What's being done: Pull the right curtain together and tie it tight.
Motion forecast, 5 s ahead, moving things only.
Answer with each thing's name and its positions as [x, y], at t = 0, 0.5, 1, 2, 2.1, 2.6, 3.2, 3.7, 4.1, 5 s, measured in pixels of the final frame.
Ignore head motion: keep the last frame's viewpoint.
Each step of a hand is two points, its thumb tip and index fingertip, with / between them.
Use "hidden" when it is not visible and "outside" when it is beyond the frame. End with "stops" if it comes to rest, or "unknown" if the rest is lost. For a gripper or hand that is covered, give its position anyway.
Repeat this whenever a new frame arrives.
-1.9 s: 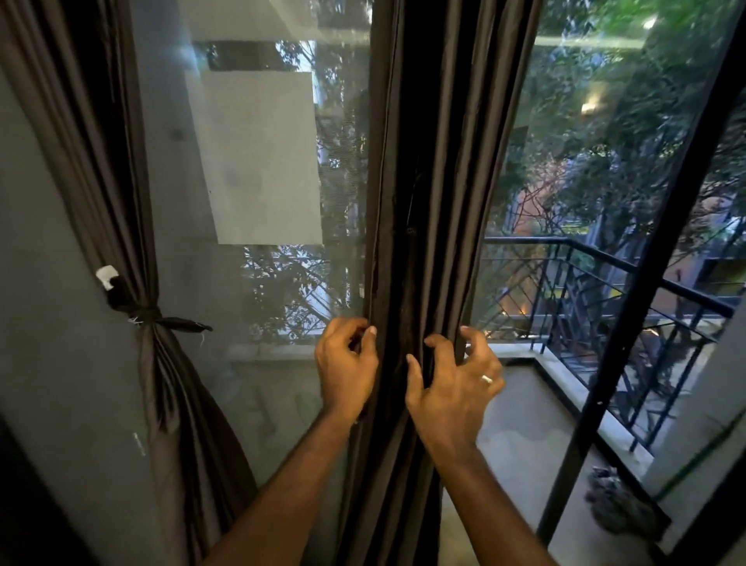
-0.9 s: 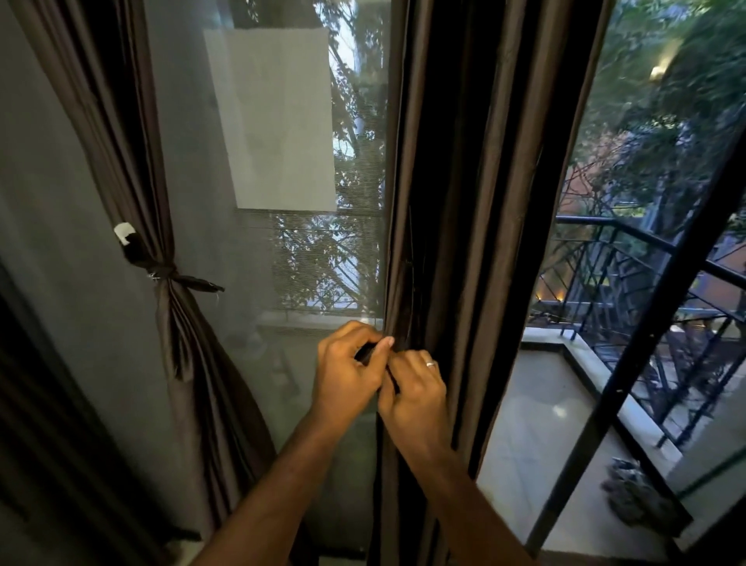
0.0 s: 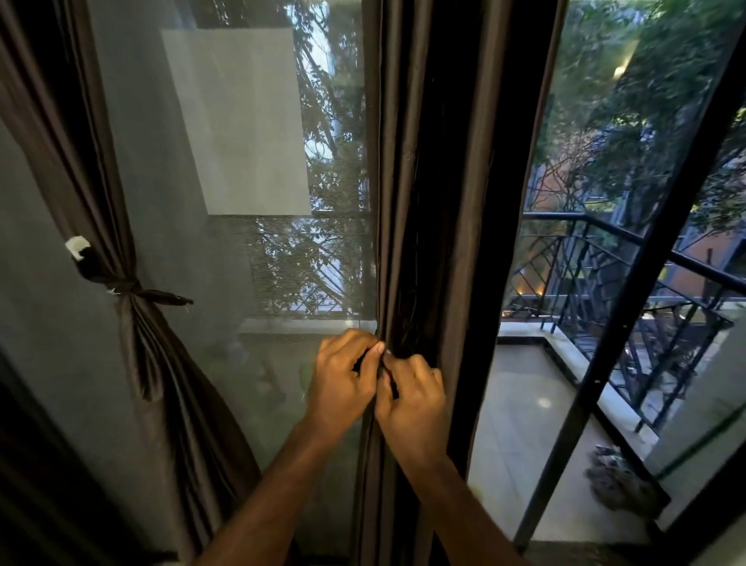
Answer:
brown curtain with leaf embroidery: [443, 257] [438, 258] [431, 262] [429, 266] [423, 267] [420, 267] [427, 260] [418, 260] [419, 256] [408, 254]
left hand: [374, 342]/[379, 350] [374, 338]/[369, 351] [378, 339]/[375, 352] [382, 345]/[373, 361] [378, 340]/[370, 357] [375, 335]/[365, 355] [362, 332]/[352, 354] [380, 339]/[374, 356] [382, 342]/[378, 363] [369, 344]/[357, 362]
right hand: [388, 371]/[386, 360] [381, 378]/[375, 367] [415, 380]/[411, 377] [388, 381]/[381, 373] [395, 388]/[387, 377] [466, 375]/[474, 370] [482, 374]/[479, 375] [415, 376]/[405, 372] [393, 378]/[385, 370] [432, 347]/[434, 333]

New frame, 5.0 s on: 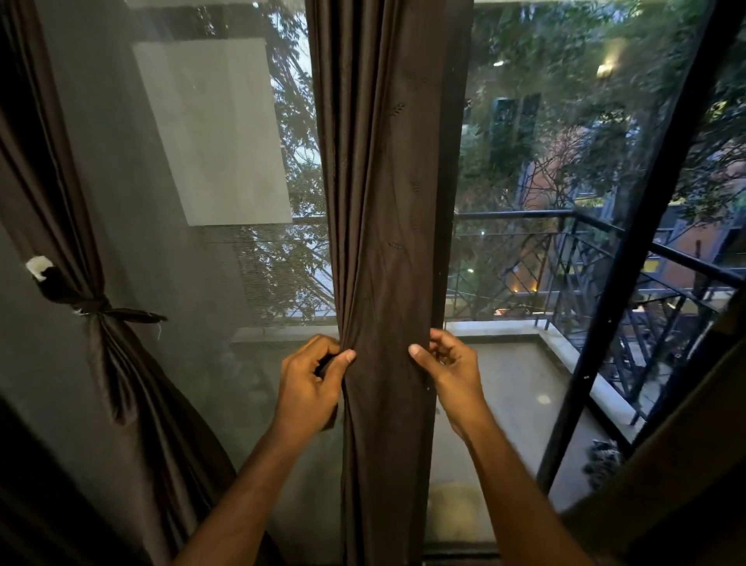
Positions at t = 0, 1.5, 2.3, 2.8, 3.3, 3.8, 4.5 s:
brown curtain with leaf embroidery: [385, 257] [369, 261] [361, 255] [366, 263] [364, 264] [356, 258] [351, 259]
brown fabric tie strap: [330, 391] [327, 377] [314, 372] [328, 374] [319, 377] [307, 373] [312, 369]
left hand: [348, 348]/[337, 367] [349, 357]/[337, 374] [326, 353]/[324, 367] [340, 354]/[336, 373] [348, 358]/[336, 372] [331, 353]/[321, 372] [323, 349]/[319, 366]
right hand: [413, 348]/[414, 334] [358, 399]/[345, 388] [395, 358]/[395, 360] [354, 383]/[351, 378] [350, 387]/[340, 384] [376, 354]/[402, 326] [355, 381]/[356, 369]

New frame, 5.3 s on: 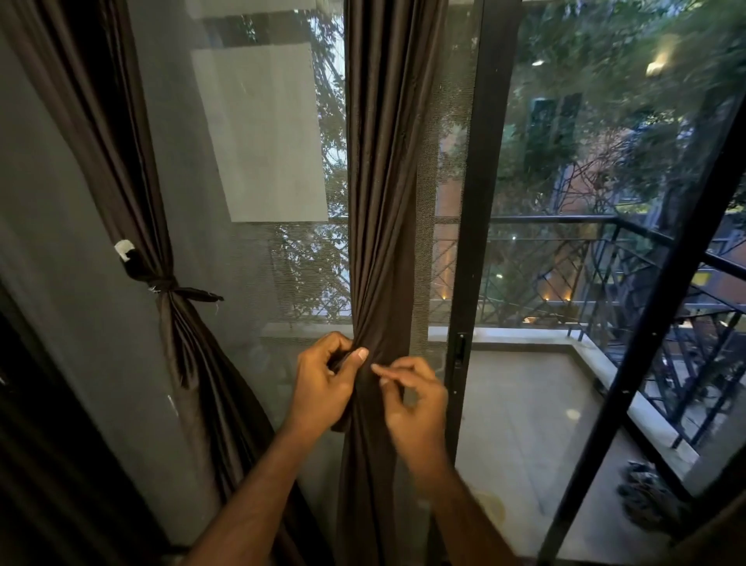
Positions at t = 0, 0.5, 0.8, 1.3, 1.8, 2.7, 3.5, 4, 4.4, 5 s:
brown curtain with leaf embroidery: [382, 257] [387, 252] [382, 258] [373, 255] [378, 249] [370, 248] [361, 243] [365, 246] [379, 247] [370, 253]
brown fabric tie strap: [337, 363] [337, 363] [340, 363] [336, 373] [347, 377] [355, 375] [380, 336] [362, 363] [366, 358] [360, 359]
left hand: [361, 345]/[347, 364] [355, 346]/[346, 363] [354, 345]/[347, 358] [353, 353]/[363, 348] [363, 352]/[369, 346] [379, 351]/[372, 347] [353, 323]/[327, 335] [355, 340]/[346, 361] [355, 343]/[371, 350] [356, 349]/[352, 369]
right hand: [384, 378]/[373, 360] [417, 353]/[420, 356] [403, 372]/[401, 381] [362, 380]/[353, 385] [363, 378]/[356, 388] [359, 382]/[347, 373] [392, 330]/[395, 357] [369, 351]/[352, 356] [368, 347]/[350, 349] [341, 386]/[341, 380]

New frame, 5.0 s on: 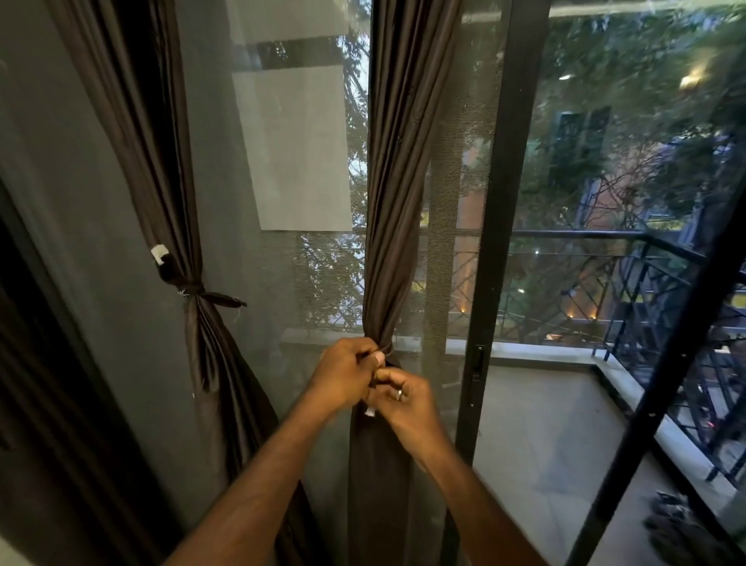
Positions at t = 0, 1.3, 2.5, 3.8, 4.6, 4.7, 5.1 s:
brown curtain with leaf embroidery: [392, 263] [400, 259] [415, 261] [402, 259] [395, 267] [397, 270] [405, 291]
brown fabric tie strap: [379, 364] [374, 337] [399, 352] [374, 343] [389, 340] [392, 342] [409, 346]
left hand: [375, 355]/[371, 373] [381, 349]/[378, 355] [401, 351]/[398, 368] [385, 344]/[393, 346] [364, 296]/[374, 308] [366, 300]/[376, 311] [373, 308]/[382, 319]
right hand: [360, 390]/[360, 384] [390, 358]/[378, 339] [392, 368]/[401, 367] [391, 352]/[380, 372] [406, 367]/[411, 397] [410, 375]/[413, 403] [416, 376]/[423, 404]

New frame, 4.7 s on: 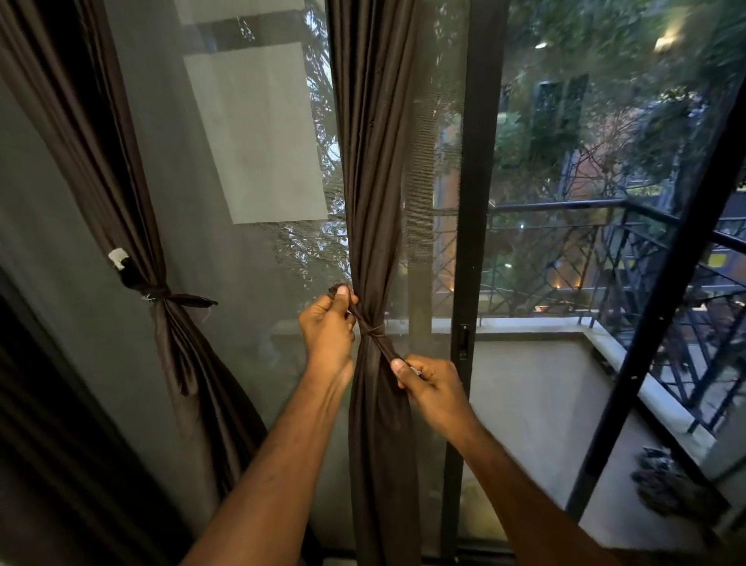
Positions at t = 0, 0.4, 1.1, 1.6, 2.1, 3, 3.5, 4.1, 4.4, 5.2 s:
brown curtain with leaf embroidery: [373, 257] [400, 282] hidden hidden hidden hidden hidden hidden hidden hidden
brown fabric tie strap: [372, 330] [389, 333] [412, 325] [429, 319] hidden hidden hidden hidden hidden hidden
left hand: [344, 289]/[355, 300] [353, 297]/[362, 308] [500, 246]/[475, 280] [698, 186]/[649, 222] outside outside outside outside outside outside
right hand: [395, 361]/[400, 388] [400, 362]/[410, 388] [525, 310]/[516, 309] [722, 250]/[707, 250] outside unknown

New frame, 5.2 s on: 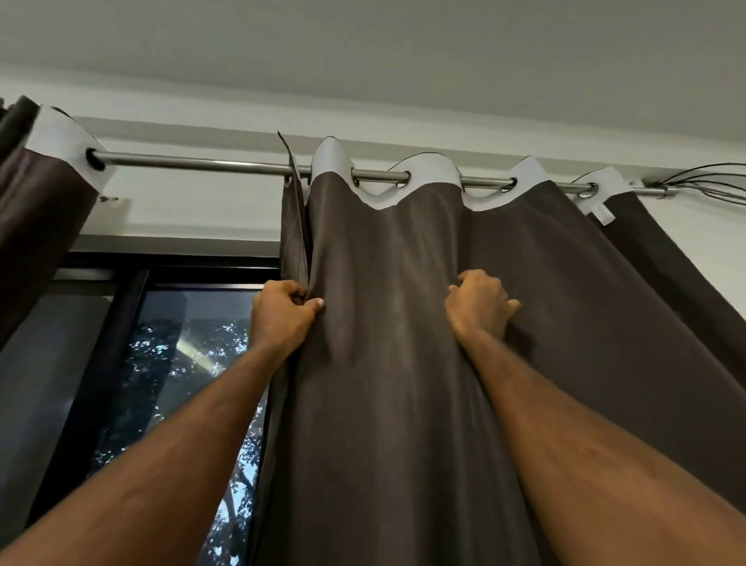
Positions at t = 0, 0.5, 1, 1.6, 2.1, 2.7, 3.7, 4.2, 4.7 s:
plain brown eyelet curtain: [466, 362] [373, 336] [341, 360] [334, 378] [292, 389] [304, 381] outside outside outside
left hand: [322, 298]/[312, 299] [305, 303]/[297, 311] [303, 311]/[303, 315] [291, 323]/[291, 326] [291, 325]/[286, 325] [290, 327]/[290, 309] [261, 429]/[265, 427] outside outside
right hand: [452, 285]/[461, 282] [296, 279]/[300, 299] [321, 285]/[318, 297] [355, 314]/[351, 299] [291, 306]/[281, 290] [359, 272]/[379, 252] [257, 420]/[275, 394] outside outside

